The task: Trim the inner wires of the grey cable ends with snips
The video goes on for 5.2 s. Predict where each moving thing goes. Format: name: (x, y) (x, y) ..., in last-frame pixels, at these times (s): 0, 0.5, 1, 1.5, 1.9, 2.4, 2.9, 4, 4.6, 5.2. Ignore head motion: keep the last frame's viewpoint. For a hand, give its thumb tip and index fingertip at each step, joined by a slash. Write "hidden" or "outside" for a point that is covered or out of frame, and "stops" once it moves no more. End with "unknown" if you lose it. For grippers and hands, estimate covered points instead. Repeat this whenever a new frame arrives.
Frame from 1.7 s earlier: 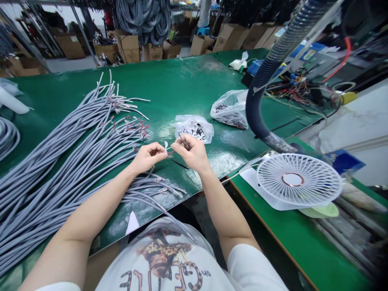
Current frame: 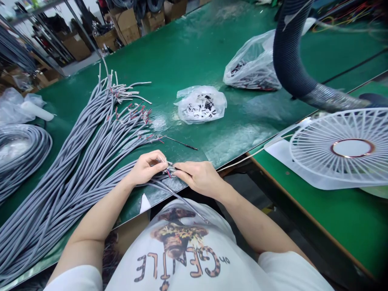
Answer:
black snips: (176, 167) (177, 165) (200, 118) (235, 110) (179, 141) (178, 137) (175, 135) (172, 136) (170, 130) (171, 150)
grey cable: (166, 166) (168, 165) (170, 160) (170, 151) (160, 145) (157, 142) (154, 142) (153, 144) (155, 144) (158, 146)
left hand: (167, 165)/(164, 168) (170, 162)/(165, 167) (180, 159)/(178, 155) (174, 154)/(171, 151) (164, 148)/(160, 147) (161, 149)/(155, 143) (154, 144)/(150, 142) (155, 150)/(158, 138) (152, 145)/(158, 141) (158, 149)/(164, 145)
right hand: (175, 172)/(173, 170) (177, 169)/(176, 168) (189, 119)/(191, 124) (220, 109)/(214, 111) (160, 145)/(163, 141) (158, 143)/(160, 144) (156, 139)/(158, 140) (153, 141)/(156, 143) (163, 132)/(164, 139) (167, 152)/(163, 149)

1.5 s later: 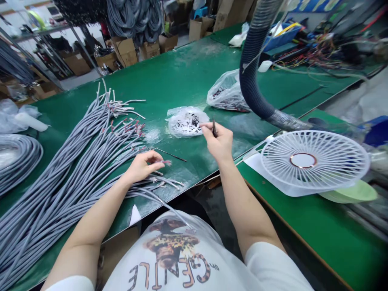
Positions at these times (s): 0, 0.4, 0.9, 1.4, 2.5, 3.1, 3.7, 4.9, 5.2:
black snips: (214, 129) (168, 153) (165, 150) (162, 148) (159, 149) (159, 144) (160, 161) (162, 167) (163, 169)
grey cable: (161, 162) (151, 156) (149, 154) (146, 154) (145, 156) (148, 156) (150, 157) (154, 165) (155, 165)
left hand: (164, 164)/(162, 162) (155, 158)/(152, 158) (152, 160)/(148, 154) (146, 155)/(142, 154) (147, 161)/(150, 150) (144, 156)/(150, 152) (150, 160)/(155, 156) (154, 162)/(157, 163) (156, 160)/(156, 164)
right hand: (203, 127)/(198, 128) (151, 156)/(155, 152) (150, 154)/(152, 155) (148, 151)/(150, 152) (145, 153)/(148, 154) (155, 145)/(155, 151) (158, 163)/(154, 160) (157, 169)/(160, 171) (159, 169)/(162, 173)

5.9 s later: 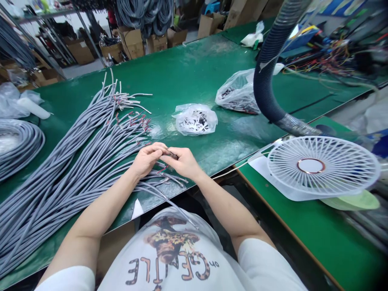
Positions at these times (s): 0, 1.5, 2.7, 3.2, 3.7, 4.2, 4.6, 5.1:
black snips: (172, 154) hidden hidden (201, 145) stops
thin black-handled pick: (171, 152) (171, 152) (171, 152) (164, 154) (152, 163) (154, 158) (148, 157) (150, 157)
grey cable: (161, 155) (161, 154) (138, 151) hidden hidden hidden hidden hidden
grey cable: hidden hidden hidden (149, 155) (151, 146) (154, 148) stops
left hand: (161, 152)/(163, 152) (162, 156)/(163, 160) (133, 155)/(135, 153) (149, 161)/(149, 160) (149, 148)/(150, 153) (153, 153)/(153, 154) stops

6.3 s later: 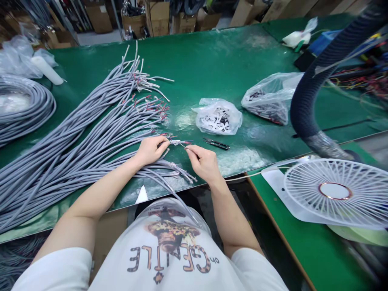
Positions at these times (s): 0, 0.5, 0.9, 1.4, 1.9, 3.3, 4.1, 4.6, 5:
thin black-handled pick: (184, 147) (184, 148) (182, 147) (179, 145) (181, 141) (171, 141) (166, 142) (173, 143) (172, 141)
grey cable: (171, 142) (171, 141) (170, 139) (171, 142) (171, 142) (167, 137) stops
left hand: (169, 143)/(168, 146) (169, 144)/(168, 146) (169, 145)/(168, 146) (169, 146)/(167, 147) (168, 143)/(168, 146) (167, 141)/(167, 143) (166, 140)/(165, 146) (162, 135)/(163, 142) (163, 135)/(163, 143)
right hand: (188, 150)/(183, 150) (188, 152)/(183, 151) (186, 150)/(181, 150) (180, 147)/(177, 152) (182, 143)/(178, 149) (173, 143)/(170, 148) (167, 152)/(161, 155) (176, 147)/(171, 147) (175, 144)/(170, 145)

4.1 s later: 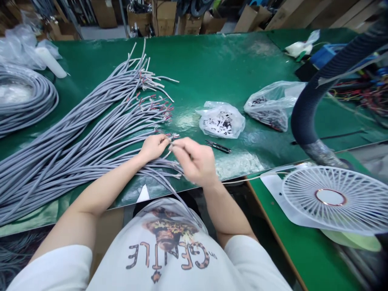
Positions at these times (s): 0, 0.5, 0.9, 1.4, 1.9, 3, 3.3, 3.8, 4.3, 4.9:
left hand: (170, 141)/(168, 147) (167, 137)/(166, 143) (168, 136)/(166, 144) (168, 136)/(166, 144) (169, 139)/(167, 146) (168, 132)/(164, 141) stops
right hand: (174, 154)/(167, 156) (180, 149)/(175, 148) (179, 146)/(174, 146) (179, 146)/(174, 147) (178, 144)/(173, 146) (177, 143)/(171, 141) stops

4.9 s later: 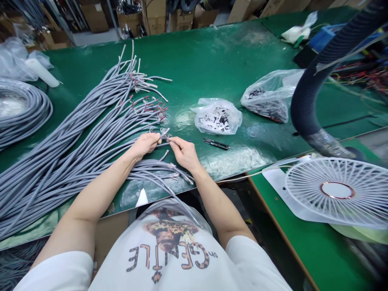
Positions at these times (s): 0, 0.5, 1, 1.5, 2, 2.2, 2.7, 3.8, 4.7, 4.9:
thin black-handled pick: (169, 140) (172, 146) (179, 147) (177, 145) (177, 146) (176, 146) (177, 147) (175, 157) (180, 144) (178, 144)
grey cable: (161, 137) (164, 136) (167, 140) (167, 140) (167, 140) (167, 140) (167, 141) (171, 140) stops
left hand: (164, 133)/(160, 144) (164, 135)/(162, 143) (165, 142)/(166, 142) (166, 144)/(167, 142) (166, 144)/(167, 143) (166, 145)/(167, 143) (165, 146)/(165, 145) (163, 143)/(171, 138) (165, 147)/(173, 139) (165, 147)/(172, 138)
right hand: (171, 143)/(165, 141) (176, 150)/(168, 150) (184, 149)/(178, 148) (181, 149)/(177, 148) (180, 148)/(175, 148) (179, 148)/(175, 148) (179, 149)/(176, 151) (180, 157)/(177, 159) (183, 146)/(180, 148) (181, 145)/(179, 147)

